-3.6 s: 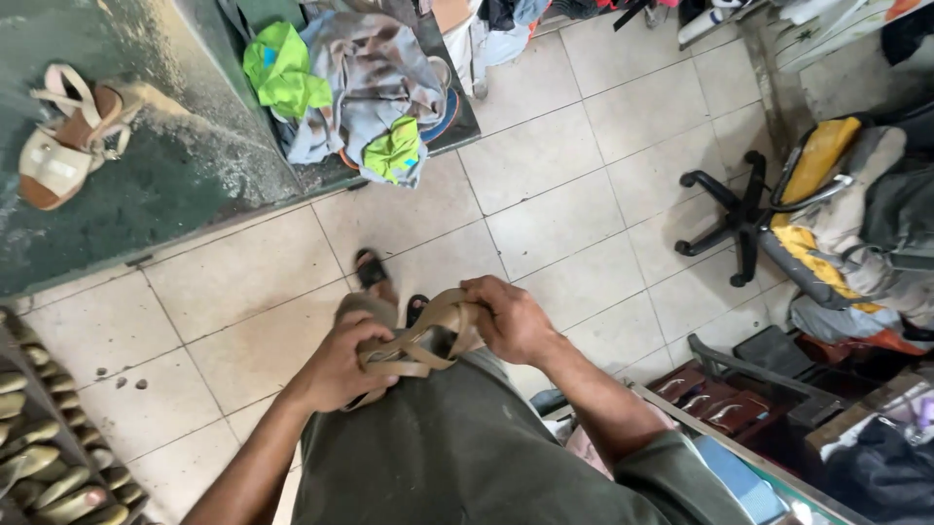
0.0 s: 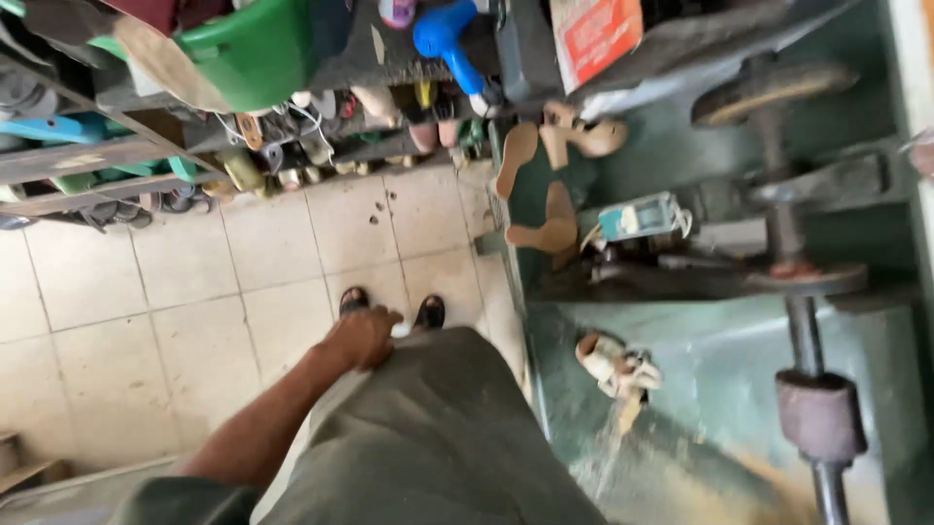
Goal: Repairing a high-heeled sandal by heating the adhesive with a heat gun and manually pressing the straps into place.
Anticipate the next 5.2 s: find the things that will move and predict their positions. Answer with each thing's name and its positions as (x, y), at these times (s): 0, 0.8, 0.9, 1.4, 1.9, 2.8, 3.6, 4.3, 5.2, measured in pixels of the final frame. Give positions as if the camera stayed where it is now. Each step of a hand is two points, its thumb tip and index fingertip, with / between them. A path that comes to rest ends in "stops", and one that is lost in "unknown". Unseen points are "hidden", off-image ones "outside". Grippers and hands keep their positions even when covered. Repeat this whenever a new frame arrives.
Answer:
tan high-heeled platform sandal: (581, 134) (581, 134) (581, 134) (581, 134) (583, 130) (309, 275) (336, 237) (336, 246) (336, 260)
blue heat gun (hair dryer): (445, 38) (445, 38) (445, 38) (445, 38) (445, 38) (445, 38) (445, 38) (445, 38) (460, 15)
left hand: (389, 336)/(398, 315) (289, 370)/(300, 338) (292, 368)/(303, 337) (297, 415)/(286, 387) (295, 484)/(277, 468) (335, 253)/(307, 220) (343, 219)/(323, 209) (326, 210)/(321, 213) (322, 234)/(309, 237)

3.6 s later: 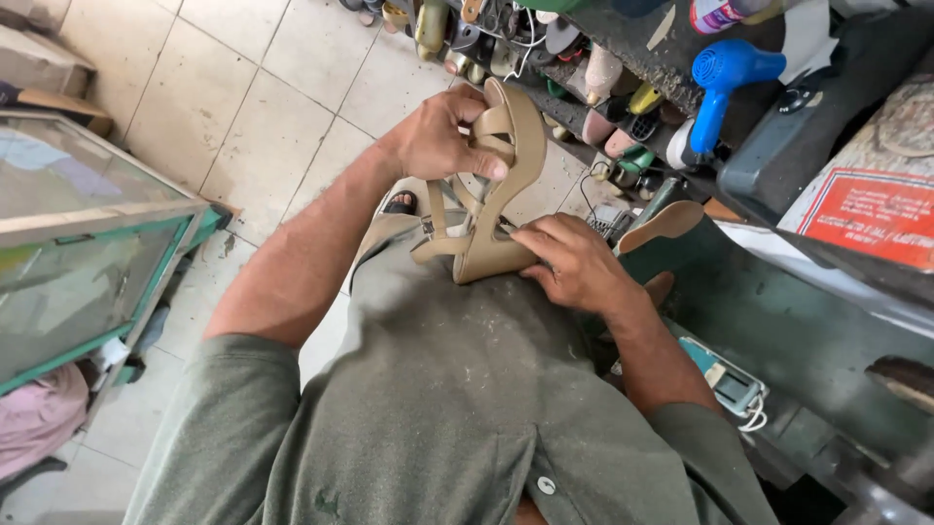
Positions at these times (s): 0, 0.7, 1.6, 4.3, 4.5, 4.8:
tan high-heeled platform sandal: (489, 190) (478, 193) (467, 203) (404, 177) (418, 170) (443, 205)
blue heat gun (hair dryer): (725, 77) (725, 77) (743, 71) hidden (432, 86) (463, 140)
left hand: (504, 175)/(490, 147) (492, 150)/(483, 145) (469, 165)/(454, 155) (400, 140)/(402, 133) (412, 135)/(410, 132) (417, 151)/(412, 136)
right hand: (521, 270)/(514, 236) (528, 247)/(516, 216) (724, 110)/(745, 106) unknown

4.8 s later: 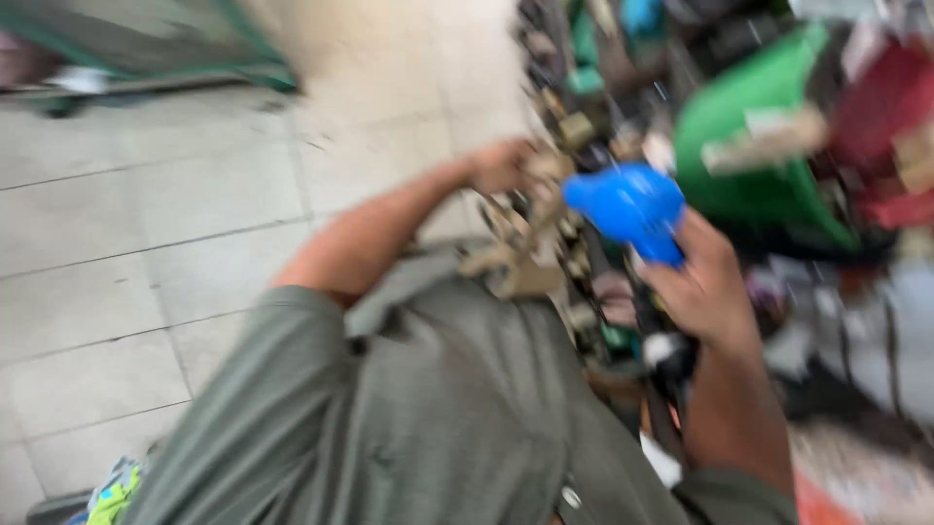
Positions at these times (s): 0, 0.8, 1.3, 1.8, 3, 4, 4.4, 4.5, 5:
blue heat gun (hair dryer): (630, 207) (632, 199) (590, 238) (584, 249) (647, 167) (626, 202) (622, 210) (620, 210) (589, 249)
left hand: (540, 184)/(543, 172) (549, 204)/(533, 190) (547, 202)/(531, 193) (547, 202)/(533, 194) (554, 212)/(545, 194) (548, 208)/(535, 195) stops
right hand: (646, 257)/(642, 228) (645, 259)/(637, 239) (603, 292)/(596, 268) (604, 297)/(597, 275) (662, 231)/(660, 218) (646, 260)/(641, 246) (644, 269)/(628, 246) (642, 270)/(629, 250) (609, 299)/(597, 276)

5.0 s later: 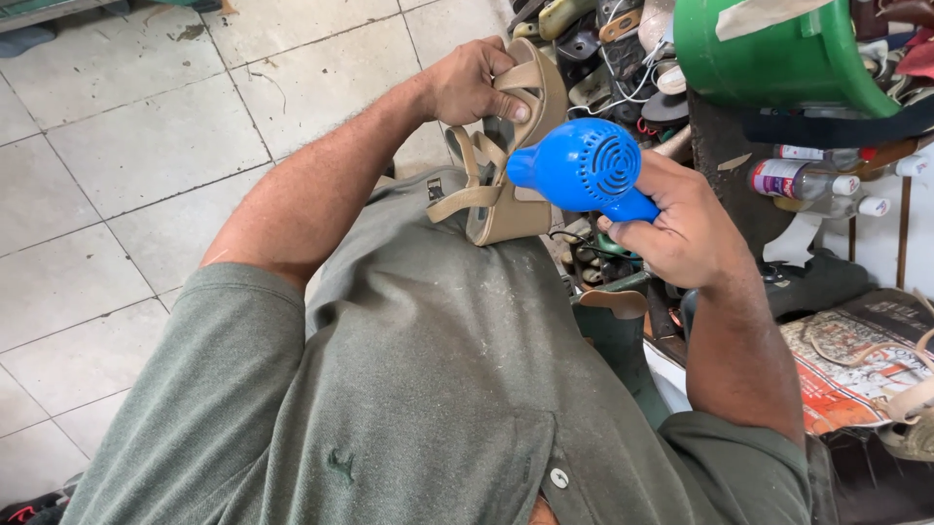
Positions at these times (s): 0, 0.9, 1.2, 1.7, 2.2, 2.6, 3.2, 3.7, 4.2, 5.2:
tan high-heeled platform sandal: (499, 157) (506, 158) (513, 162) (498, 172) (507, 150) (539, 141) (567, 174) (538, 177) (534, 181) (525, 198)
blue heat gun (hair dryer): (584, 168) (629, 135) (644, 112) (639, 117) (700, 198) (740, 218) (758, 220) stops
left hand: (527, 121)/(515, 106) (531, 125)/(520, 109) (535, 130)/(527, 111) (519, 121)/(522, 109) (514, 105)/(517, 91) (551, 98)/(542, 80) (598, 144)/(552, 113) (577, 141)/(541, 116) (572, 151)/(542, 131) (535, 186)/(550, 147)
right hand: (610, 224)/(595, 199) (646, 211)/(626, 180) (654, 190)/(641, 170) (654, 183)/(654, 159) (684, 241)/(700, 227) (706, 226)/(733, 238) (638, 112)/(627, 55) (601, 108)/(590, 62) (577, 139)/(587, 71) (549, 193)/(580, 88)

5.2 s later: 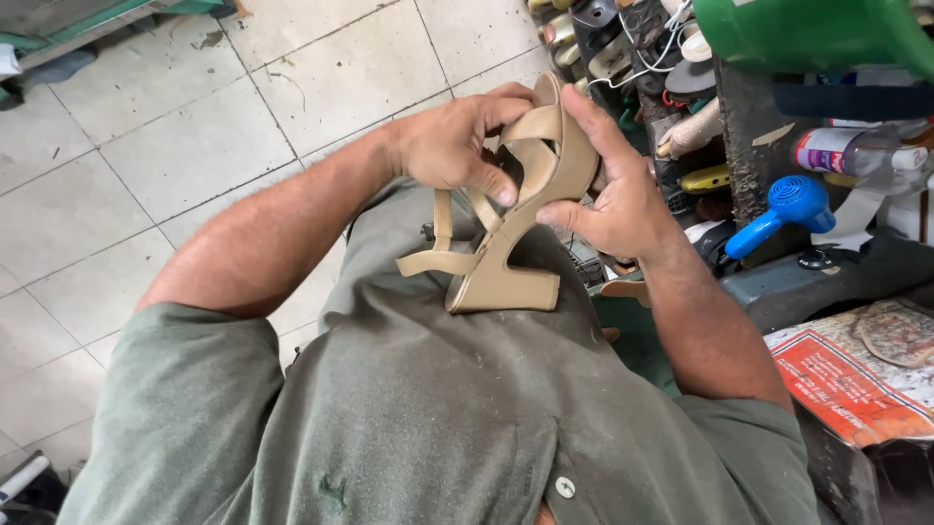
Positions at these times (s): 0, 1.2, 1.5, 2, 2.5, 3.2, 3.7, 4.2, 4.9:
tan high-heeled platform sandal: (514, 211) (513, 241) (515, 235) (518, 238) (511, 116) (508, 147) (556, 122) (555, 143) (528, 170)
left hand: (522, 200)/(539, 155) (521, 257)/(546, 192) (558, 214)/(546, 174) (577, 184)/(541, 171) outside/(495, 34) (490, 212)/(487, 166) (509, 60)/(523, 47) (508, 68)/(502, 24) (527, 186)/(520, 98)
right hand: (539, 205)/(566, 92) (541, 243)/(582, 142) (563, 226)/(588, 135) (580, 228)/(602, 145) (511, 241)/(552, 151) (526, 210)/(527, 196) (559, 162)/(589, 98) (598, 148)/(601, 94) (558, 152)/(548, 90)

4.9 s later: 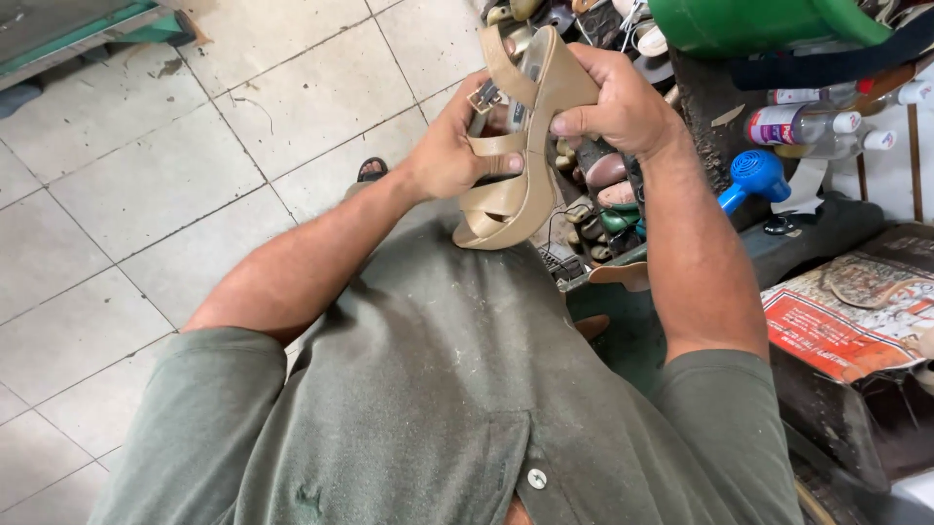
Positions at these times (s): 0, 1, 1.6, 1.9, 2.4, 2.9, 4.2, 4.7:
tan high-heeled platform sandal: (522, 146) (529, 136) (522, 130) (521, 130) (524, 124) (521, 115) (503, 97) (498, 98)
left hand: (523, 162)/(509, 78) (538, 169)/(514, 78) (525, 152)/(494, 77) (526, 149)/(496, 78) (528, 146)/(499, 71) (521, 135)/(505, 66) (510, 62)/(507, 44) (498, 56)/(495, 40)
right hand: (551, 124)/(535, 70) (550, 162)/(547, 144) (539, 183)/(552, 143) (542, 165)/(546, 142) (541, 123)/(548, 129) (582, 120)/(596, 109) (518, 57)/(541, 8) (509, 27)/(538, 1)

